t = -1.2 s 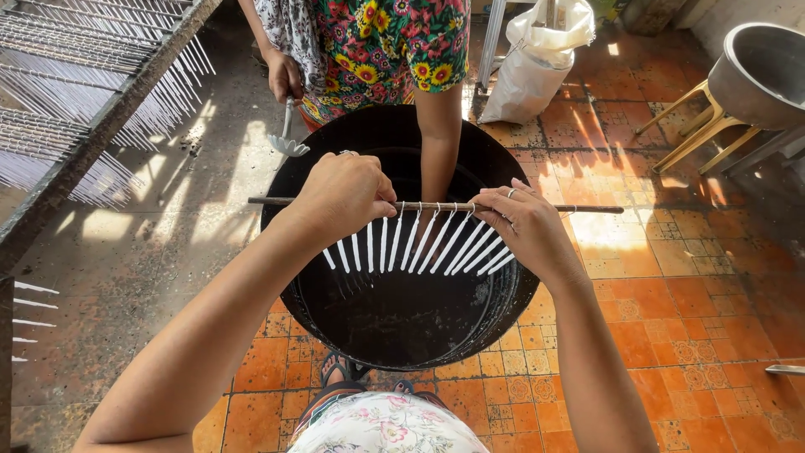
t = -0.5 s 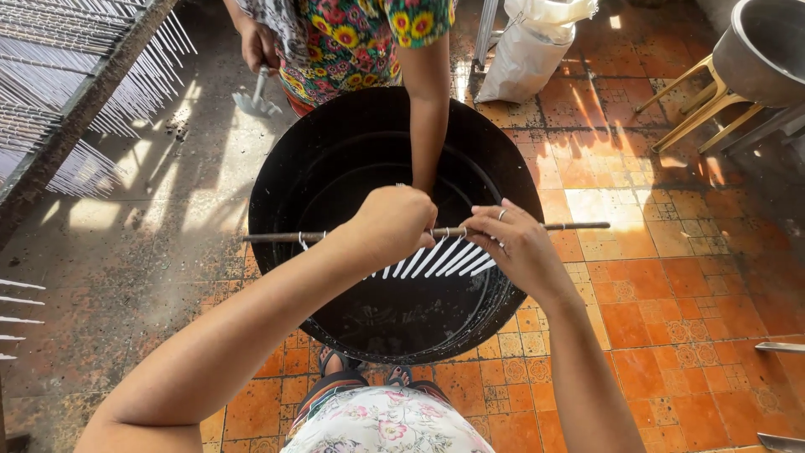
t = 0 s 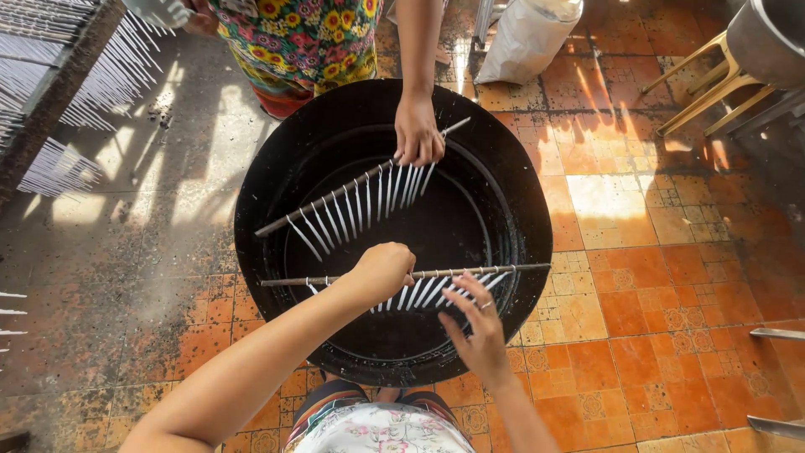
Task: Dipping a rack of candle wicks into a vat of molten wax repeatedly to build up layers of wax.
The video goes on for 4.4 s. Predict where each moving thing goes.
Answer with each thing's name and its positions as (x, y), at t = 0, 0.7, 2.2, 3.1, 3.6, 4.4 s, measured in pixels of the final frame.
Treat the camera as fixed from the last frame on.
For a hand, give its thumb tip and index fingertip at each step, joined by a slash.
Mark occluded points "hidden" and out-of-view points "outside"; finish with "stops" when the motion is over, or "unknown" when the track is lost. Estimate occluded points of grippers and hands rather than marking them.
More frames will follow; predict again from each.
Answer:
wooden rod with hanging white candles: (410, 282) (387, 220) (393, 245) (387, 263) (396, 263) (406, 259)
left hand: (411, 283)/(406, 277) (371, 229)/(379, 229) (392, 244)/(387, 237) (398, 229)/(390, 237) (406, 239)/(401, 237) (395, 244)/(385, 224)
right hand: (439, 314)/(444, 289) (434, 323)/(437, 309) (482, 251)/(484, 238) (499, 240)/(490, 225) (493, 241)/(486, 230) (499, 247)/(492, 229)

